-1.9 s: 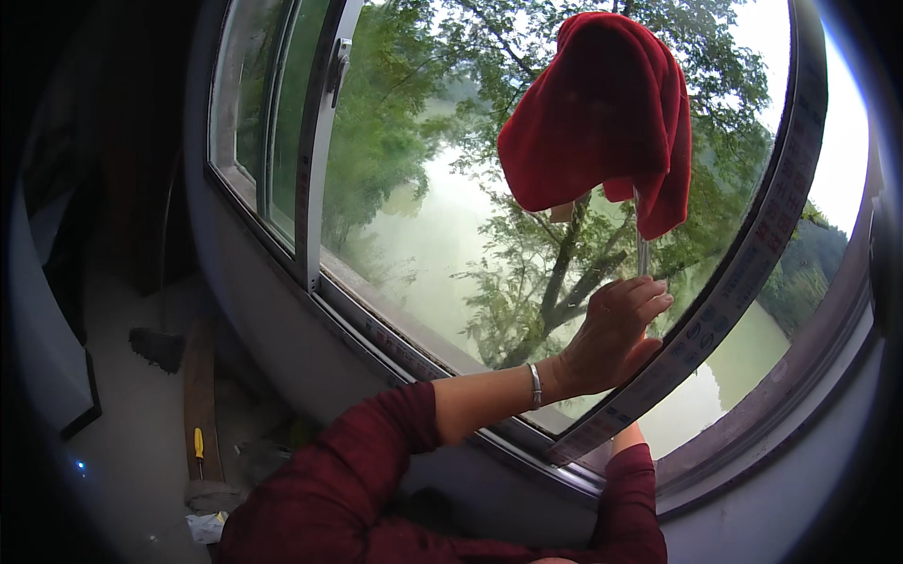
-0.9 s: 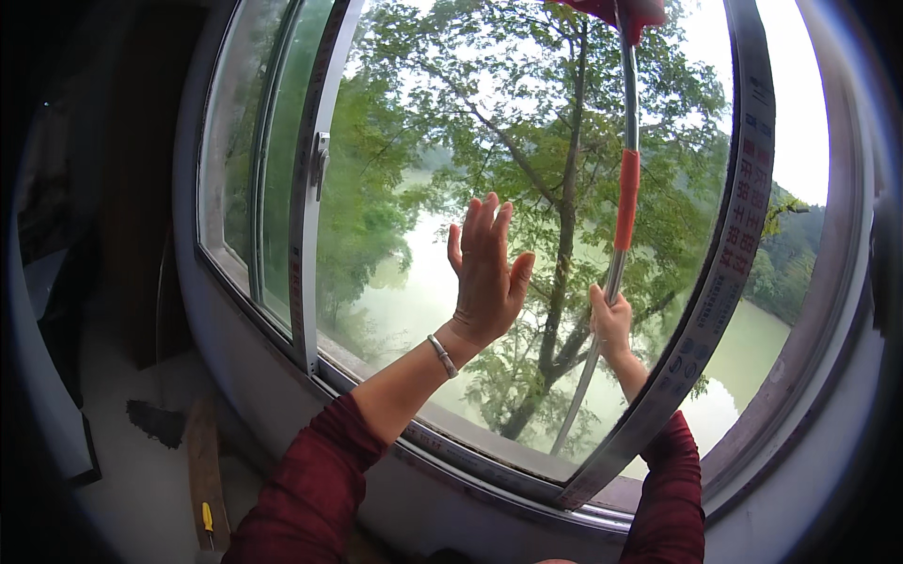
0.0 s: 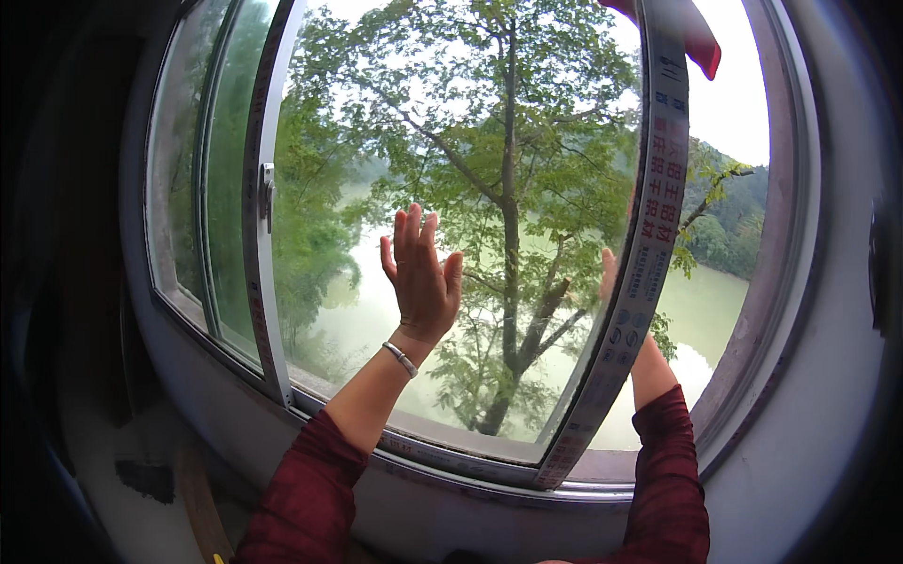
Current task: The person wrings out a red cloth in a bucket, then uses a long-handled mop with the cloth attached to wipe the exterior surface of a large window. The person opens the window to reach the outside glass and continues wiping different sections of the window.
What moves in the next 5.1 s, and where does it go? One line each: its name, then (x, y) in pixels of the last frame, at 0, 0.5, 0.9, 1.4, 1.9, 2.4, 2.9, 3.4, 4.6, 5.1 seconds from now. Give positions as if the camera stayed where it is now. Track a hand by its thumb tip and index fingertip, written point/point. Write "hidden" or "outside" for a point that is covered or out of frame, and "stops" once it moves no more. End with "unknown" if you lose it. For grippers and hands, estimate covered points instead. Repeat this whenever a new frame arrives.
long-handled mop with red cloth: (631, 197) (748, 169) (820, 122) hidden (687, 250) (509, 479) (481, 232) (596, 282) (418, 120) (628, 77)
left hand: (457, 252)/(432, 215) (456, 257)/(434, 216) (434, 243)/(407, 194) unknown
right hand: (611, 255)/(607, 267) (715, 226)/(716, 248) (781, 4)/(803, 46) unknown

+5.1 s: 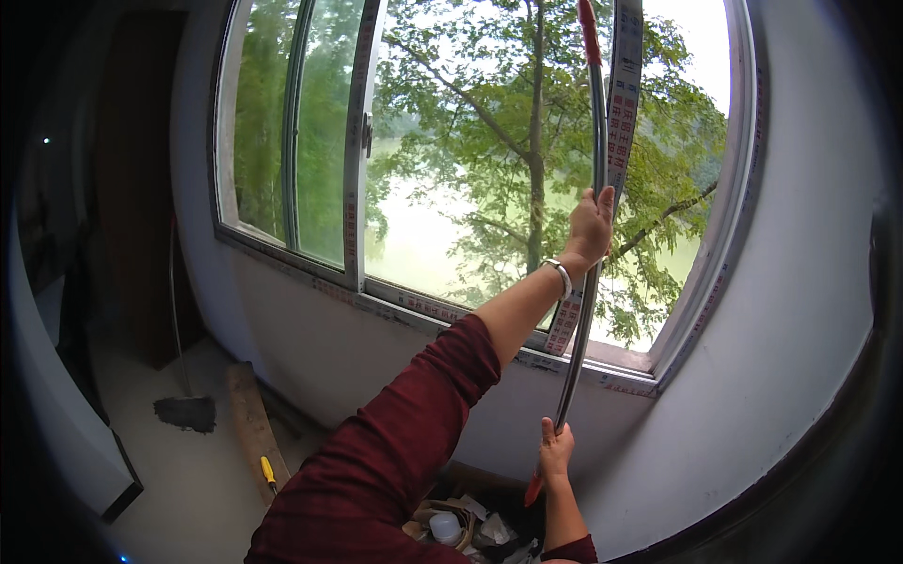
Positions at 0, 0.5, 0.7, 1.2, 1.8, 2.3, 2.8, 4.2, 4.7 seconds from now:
long-handled mop with red cloth: (594, 68) (535, 335) (449, 306) (476, 54) (618, 93) (569, 399) (470, 320) (453, 342) (361, 333)
left hand: (610, 188)/(604, 205) (534, 478)/(532, 482) (482, 436)/(489, 446) (513, 154)/(517, 172) (626, 228)/(616, 239) (567, 527)/(562, 532) (517, 450)/(522, 460) (485, 483)/(489, 489) (379, 473)/(391, 482)
right hand: (544, 417)/(545, 431) outside (497, 563)/outside (526, 381)/(537, 397) (549, 436)/(551, 451) outside outside outside outside

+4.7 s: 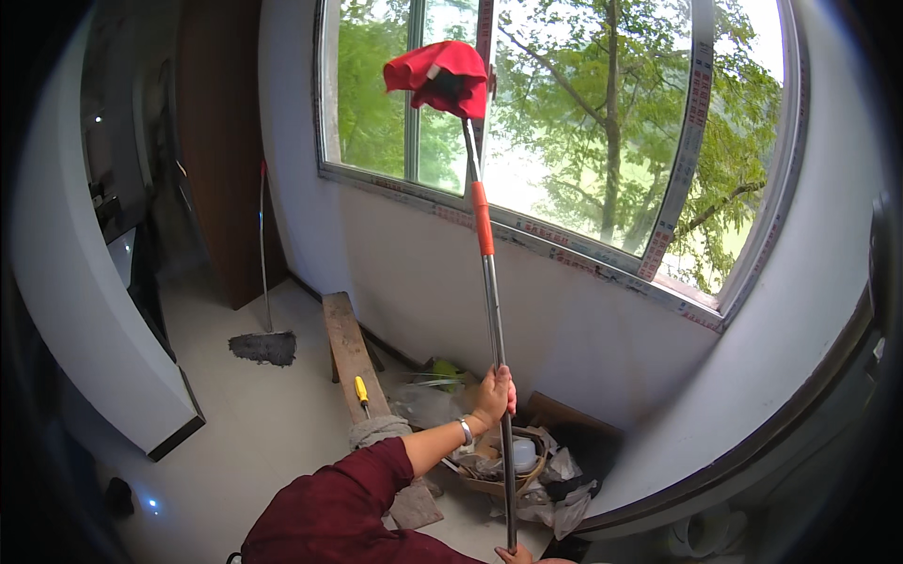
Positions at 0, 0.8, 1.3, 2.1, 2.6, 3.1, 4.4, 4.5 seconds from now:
long-handled mop with red cloth: (487, 250) (426, 28) (373, 181) (410, 117) (468, 137) (406, 40) (447, 202) (443, 179)
left hand: (505, 366)/(510, 379) (437, 166)/(429, 172) (377, 319)/(372, 324) (366, 258)/(365, 256) (373, 302)/(378, 295) (366, 174)/(367, 172) (375, 243)/(387, 243) (379, 220)/(391, 224)
right hand: (498, 548)/(501, 550) (389, 351)/(393, 369) (378, 469)/(387, 483) (348, 397)/(356, 411) (337, 406)/(341, 424) (334, 293)/(341, 311) (283, 412)/(279, 421) (290, 403)/(286, 412)

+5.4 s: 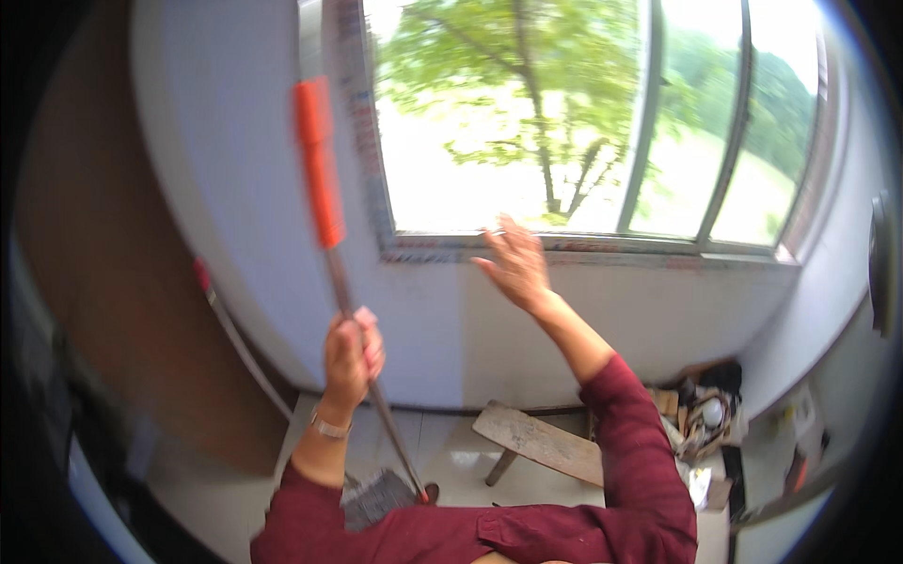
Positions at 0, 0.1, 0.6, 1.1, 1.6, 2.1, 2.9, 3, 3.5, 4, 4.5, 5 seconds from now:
long-handled mop with red cloth: (327, 233) (278, 233) (293, 193) (375, 167) (458, 78) outside (509, 49) (512, 43) outside (582, 106) (585, 149) (594, 159)
sliding window pane with taped frame: (557, 106) (557, 106) (521, 102) (615, 112) (666, 104) (666, 104) (679, 109) (680, 105) (696, 96) (718, 120) stops
left hand: (342, 325)/(371, 325) (308, 320)/(336, 318) (314, 262)/(334, 264) (383, 235)/(403, 245) (456, 126)/(480, 139) (503, 23)/(508, 38) outside outside (563, 40)/(566, 52) (561, 159)/(563, 174) (559, 194)/(560, 209) (581, 148)/(596, 160)
right hand: (481, 262)/(483, 228) (429, 220)/(430, 185) (428, 186)/(430, 148) (522, 182)/(531, 146) (466, 344)/(473, 316) (485, 176)/(504, 168) (631, 156)/(656, 133) (632, 157)/(659, 136) (627, 150)/(663, 137) (656, 150)/(683, 138) (643, 162)/(656, 151) (577, 171)/(590, 171)

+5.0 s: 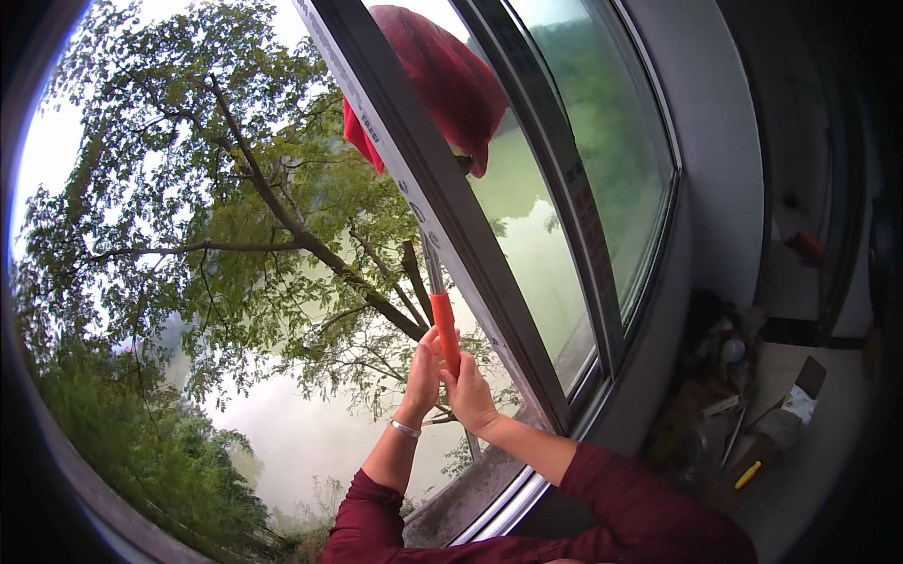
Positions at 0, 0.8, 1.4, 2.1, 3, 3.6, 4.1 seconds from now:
long-handled mop with red cloth: (446, 336) (385, 105) outside (332, 167) (393, 145) (329, 58) (397, 257)
sliding window pane with taped frame: (600, 162) (591, 136) (595, 114) stops
left hand: (421, 343)/(448, 331) (445, 252)/(454, 249) (344, 52)/(352, 54) (292, 98)/(332, 93) (386, 154)/(400, 138) (341, 85)/(360, 84) (409, 306)/(433, 304)
right hand: (441, 371)/(455, 355) (557, 320)/(581, 279) (490, 448)/(489, 414) (397, 385)/(413, 387) (410, 352)/(424, 359) (401, 273)/(414, 282) (517, 413)/(515, 394)

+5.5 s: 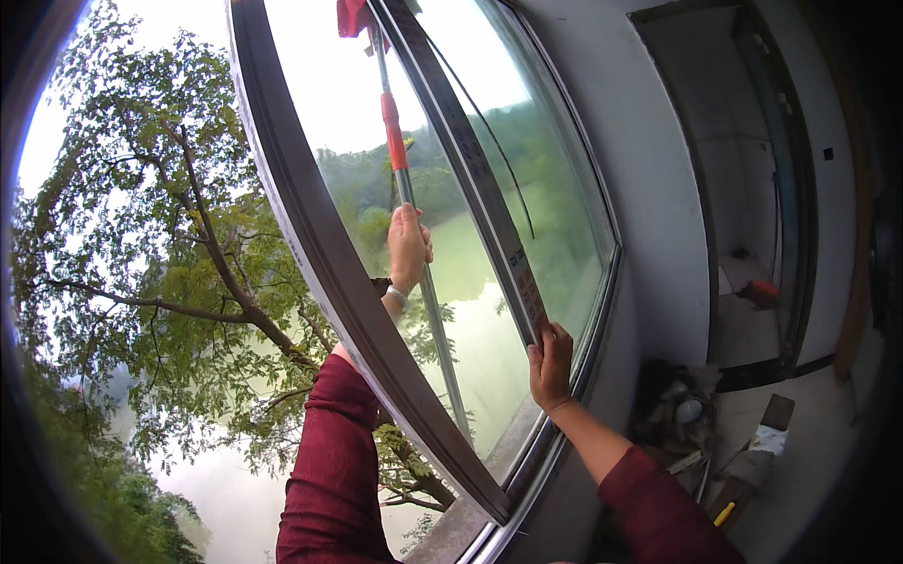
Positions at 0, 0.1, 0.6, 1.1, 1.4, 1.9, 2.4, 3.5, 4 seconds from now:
long-handled mop with red cloth: (399, 166) (393, 166) (307, 324) (342, 283) (224, 40) (363, 346) (363, 145) (478, 207) (480, 305)
sliding window pane with taped frame: (536, 190) (544, 181) (546, 184) (543, 185) (544, 183) (545, 183) (539, 179) (546, 196) (554, 195)
left hand: (408, 200)/(422, 212) (398, 207)/(413, 218) (319, 376)/(336, 373) (355, 327)/(372, 325) (369, 318)/(392, 314) (386, 391)/(399, 381) (381, 179)/(395, 186) (490, 237)/(495, 246) (476, 348)/(485, 355)

